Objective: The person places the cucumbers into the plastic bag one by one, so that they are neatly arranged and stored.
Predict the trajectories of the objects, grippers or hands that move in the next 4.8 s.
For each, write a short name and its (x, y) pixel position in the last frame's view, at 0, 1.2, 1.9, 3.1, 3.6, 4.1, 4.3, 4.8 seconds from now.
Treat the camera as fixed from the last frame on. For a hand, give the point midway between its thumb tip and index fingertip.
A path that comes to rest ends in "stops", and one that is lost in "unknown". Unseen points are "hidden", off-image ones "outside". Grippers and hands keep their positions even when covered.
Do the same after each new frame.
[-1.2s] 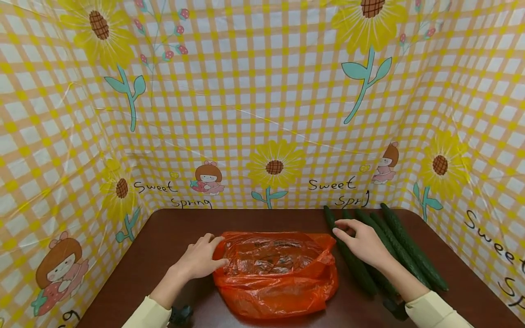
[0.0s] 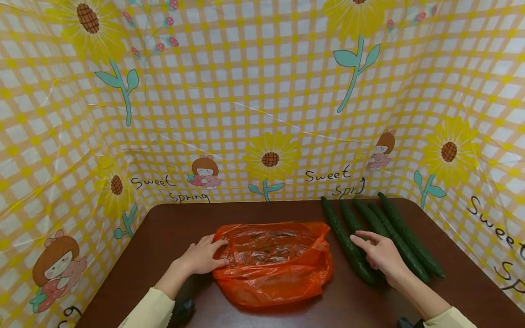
right hand: (365, 232) (361, 249) (361, 248) (358, 252) stops

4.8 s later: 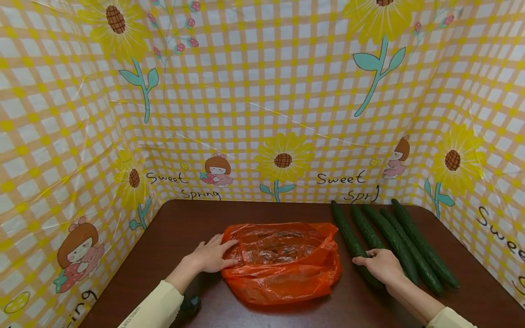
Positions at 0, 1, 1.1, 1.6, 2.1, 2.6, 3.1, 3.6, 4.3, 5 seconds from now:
long green cucumber: (354, 245) (353, 237) (352, 235) (348, 225) (333, 218) (314, 221) (297, 226) (287, 232) (282, 236) (282, 241)
right hand: (370, 255) (371, 246) (372, 245) (374, 231) (359, 223) (338, 223) (322, 225) (314, 229) (311, 234) (316, 240)

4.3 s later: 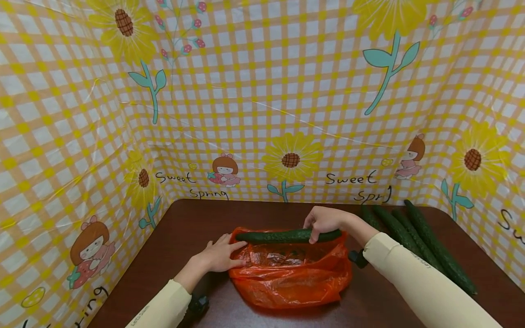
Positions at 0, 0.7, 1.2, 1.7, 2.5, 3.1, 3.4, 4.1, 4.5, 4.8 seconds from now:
right hand: (319, 236) (324, 241) (326, 243) (342, 244) (349, 246) (356, 245) (357, 243) (339, 234) (327, 237) (317, 242)

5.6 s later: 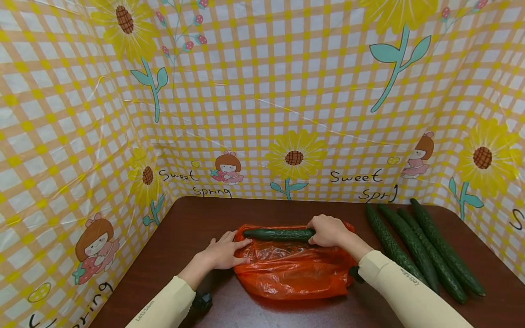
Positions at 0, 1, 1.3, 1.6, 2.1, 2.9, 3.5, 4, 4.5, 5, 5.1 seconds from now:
right hand: (320, 234) (333, 230) (331, 231) (325, 232) (333, 241) (350, 250) (357, 247) (357, 249) (354, 243) (344, 244) (344, 245)

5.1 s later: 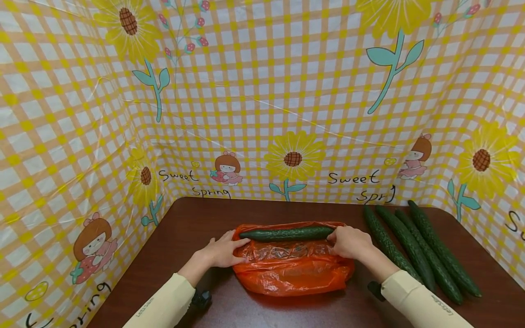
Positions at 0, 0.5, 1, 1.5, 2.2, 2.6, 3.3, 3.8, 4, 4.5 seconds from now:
long green cucumber: (391, 250) (391, 250) (391, 250) (391, 250) (391, 250) (391, 250) (391, 251) (388, 251) (387, 251) (380, 250)
right hand: (341, 244) (342, 245) (348, 239) (367, 236) (395, 240) (407, 246) (410, 256) (403, 256) (403, 256) (396, 253)

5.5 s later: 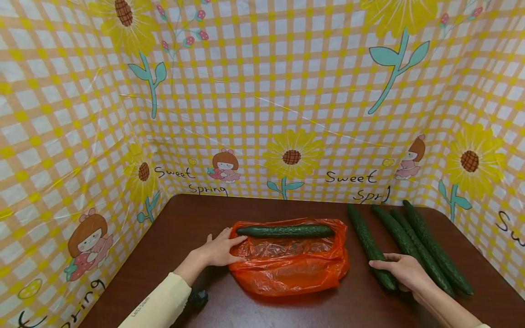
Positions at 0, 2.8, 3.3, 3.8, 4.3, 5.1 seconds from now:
long green cucumber: (370, 248) (370, 245) (372, 238) (369, 232) (358, 228) (324, 228)
right hand: (388, 256) (391, 247) (390, 245) (390, 236) (378, 232) (347, 231)

